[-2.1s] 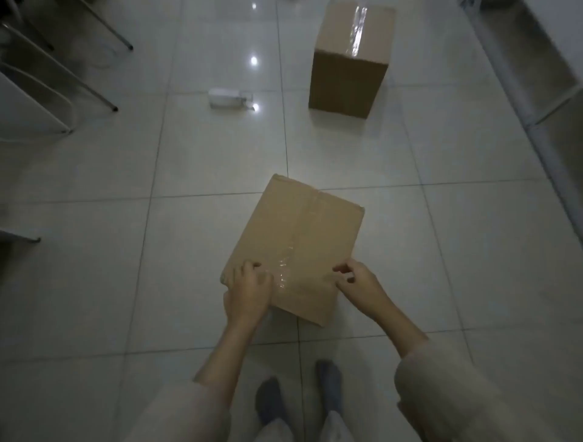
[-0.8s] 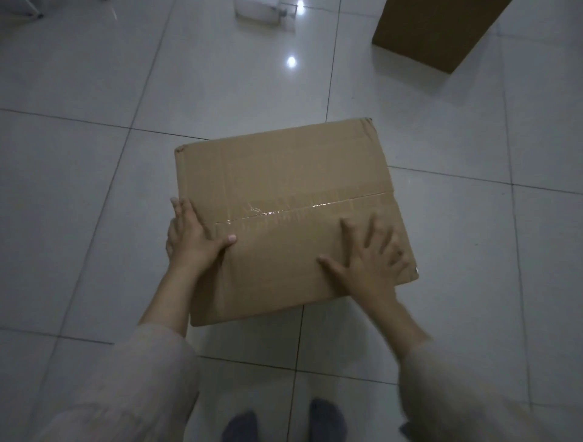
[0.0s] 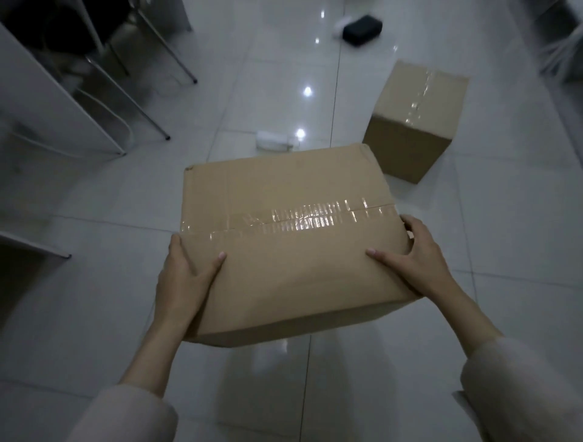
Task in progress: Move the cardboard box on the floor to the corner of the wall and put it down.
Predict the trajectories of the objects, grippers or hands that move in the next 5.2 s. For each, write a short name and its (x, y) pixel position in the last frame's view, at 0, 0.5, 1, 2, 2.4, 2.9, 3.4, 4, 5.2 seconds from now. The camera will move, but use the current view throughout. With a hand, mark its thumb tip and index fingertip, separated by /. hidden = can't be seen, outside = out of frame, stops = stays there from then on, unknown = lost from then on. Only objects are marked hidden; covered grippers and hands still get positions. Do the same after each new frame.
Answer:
large cardboard box: (293, 242) outside outside outside outside outside outside outside outside
left hand: (221, 242)/(175, 217) outside outside outside outside outside outside outside outside
right hand: (367, 246)/(399, 210) outside outside outside outside outside outside outside outside

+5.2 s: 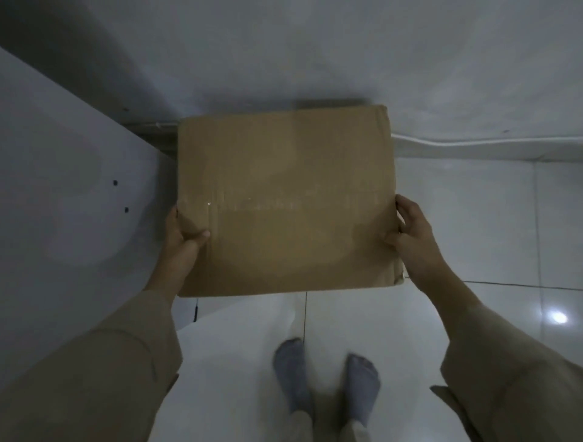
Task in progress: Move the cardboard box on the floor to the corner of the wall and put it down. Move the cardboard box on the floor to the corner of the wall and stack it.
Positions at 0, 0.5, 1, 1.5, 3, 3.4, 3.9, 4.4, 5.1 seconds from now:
large cardboard box: (288, 202) (263, 269) stops
left hand: (206, 231)/(182, 202) (238, 214)/(237, 194) (442, 168)/(471, 141) unknown
right hand: (389, 239)/(393, 198) (380, 232)/(369, 200) outside unknown

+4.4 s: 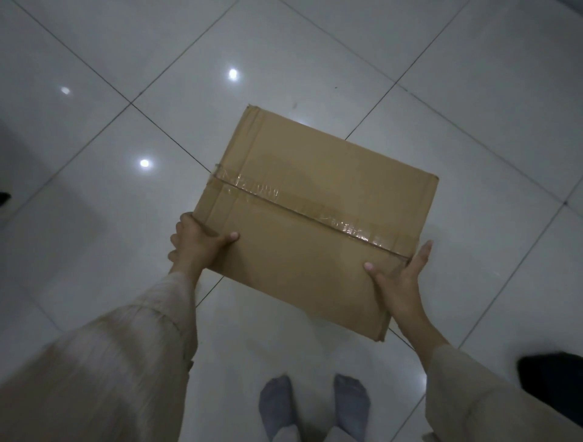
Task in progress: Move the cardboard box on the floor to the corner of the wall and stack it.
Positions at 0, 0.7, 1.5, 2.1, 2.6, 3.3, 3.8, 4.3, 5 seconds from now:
cardboard box with black print: (312, 221) (253, 265) outside outside outside outside stops
left hand: (237, 232)/(196, 217) (61, 344)/(4, 338) unknown
right hand: (364, 262)/(417, 239) (368, 315)/(394, 276) outside outside outside unknown

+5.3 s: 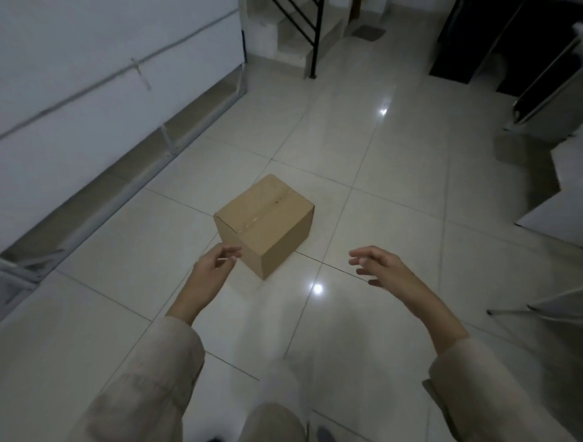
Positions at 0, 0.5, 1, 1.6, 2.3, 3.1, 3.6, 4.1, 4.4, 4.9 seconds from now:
taped plain cardboard box: (265, 223) (265, 223) (265, 223) (264, 230) (295, 198) (452, 268) outside outside outside hidden
left hand: (234, 257)/(242, 250) (221, 179)/(228, 178) (244, 222)/(227, 222) (249, 223)/(231, 232) (264, 169)/(248, 158) (425, 187)/(423, 155) outside unknown
right hand: (361, 258)/(349, 255) (292, 176)/(285, 172) (287, 205)/(286, 201) (292, 206)/(303, 202) (335, 190)/(341, 196) outside unknown

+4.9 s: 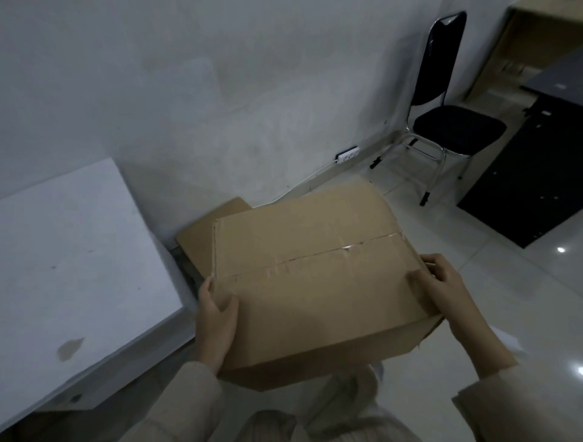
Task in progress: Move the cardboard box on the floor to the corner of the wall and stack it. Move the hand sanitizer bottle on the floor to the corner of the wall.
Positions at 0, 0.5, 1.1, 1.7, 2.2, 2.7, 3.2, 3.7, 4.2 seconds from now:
taped plain cardboard box: (317, 283) (347, 202) (315, 184) (298, 220) (298, 234) stops
left hand: (238, 287)/(216, 269) (317, 185)/(287, 184) (289, 153)/(275, 154) (283, 199)/(271, 198) (289, 194)/(288, 193) (314, 126)/(318, 120) (380, 68)/(387, 65) (498, 118)/(516, 113) outside
right hand: (413, 265)/(410, 256) (432, 162)/(432, 157) (362, 140)/(365, 141) (336, 182)/(337, 183) (329, 183)/(325, 185) (349, 121)/(344, 124) (417, 74)/(410, 75) (567, 143)/(555, 140) outside

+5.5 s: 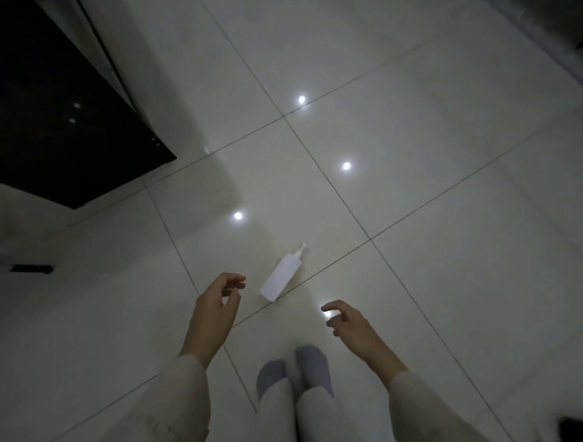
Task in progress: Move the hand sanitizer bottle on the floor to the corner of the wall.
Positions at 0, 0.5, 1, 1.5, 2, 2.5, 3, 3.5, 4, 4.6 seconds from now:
white hand sanitizer pump bottle: (282, 275) (283, 277) (257, 296) (140, 396) outside outside outside outside outside hidden
left hand: (234, 289)/(247, 280) (243, 286)/(248, 280) (225, 295)/(223, 286) (117, 423)/(87, 410) outside outside outside outside outside outside
right hand: (336, 321)/(321, 313) (269, 278)/(276, 265) (245, 310)/(245, 287) (107, 440)/(82, 399) outside outside outside outside outside outside

